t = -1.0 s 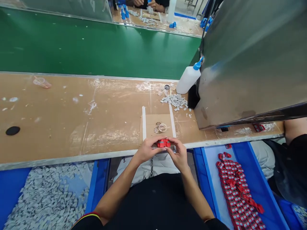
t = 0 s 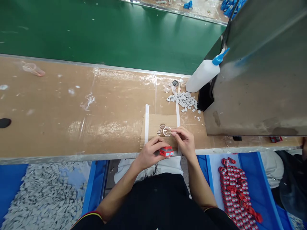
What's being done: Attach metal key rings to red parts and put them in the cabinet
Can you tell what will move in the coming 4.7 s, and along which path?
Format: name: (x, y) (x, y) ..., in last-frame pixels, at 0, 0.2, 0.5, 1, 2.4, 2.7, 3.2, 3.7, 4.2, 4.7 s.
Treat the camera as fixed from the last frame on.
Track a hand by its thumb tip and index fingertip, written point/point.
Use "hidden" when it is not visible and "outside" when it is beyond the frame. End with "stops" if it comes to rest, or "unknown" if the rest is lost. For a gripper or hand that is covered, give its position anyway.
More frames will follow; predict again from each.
thin applicator stick: (170, 132) (169, 132) (173, 131) (172, 142) (171, 133) stops
small grey plastic piece: hidden hidden hidden hidden hidden hidden (183, 125) (181, 136) (169, 147) hidden
left hand: (170, 154)/(169, 148) (169, 153)/(169, 146) (165, 148)/(166, 142) (164, 147)/(167, 143) (164, 148)/(166, 144) (165, 148)/(166, 144) (165, 149)/(169, 142) (164, 151)/(168, 142) (165, 151)/(169, 146) (166, 152)/(168, 149)
right hand: (171, 133)/(168, 132) (173, 132)/(170, 131) (178, 129)/(175, 129) (178, 142)/(175, 143) (175, 129)/(172, 124) (184, 111)/(181, 111) (183, 127)/(181, 129) (183, 137)/(179, 138) (169, 147)/(170, 150) (171, 152)/(167, 153)

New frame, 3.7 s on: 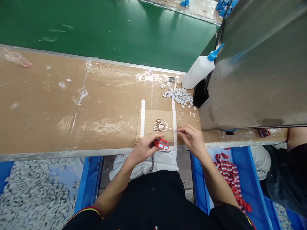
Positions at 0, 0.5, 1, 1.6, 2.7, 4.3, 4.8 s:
red toy car body: (162, 144) (162, 146) (161, 147) (162, 152) (164, 143) (273, 132) hidden
small grey plastic piece: (177, 131) (165, 142) hidden hidden hidden hidden hidden
left hand: (160, 146)/(164, 137) (161, 147)/(165, 141) (162, 147)/(164, 144) (160, 150)/(165, 149) (161, 146)/(163, 143) (156, 145)/(157, 141) (158, 144)/(159, 139)
right hand: (178, 132)/(175, 133) (166, 142)/(166, 145) (167, 147)/(163, 148) (164, 150)/(167, 153) (163, 147)/(163, 141) (267, 123)/(263, 123) unknown

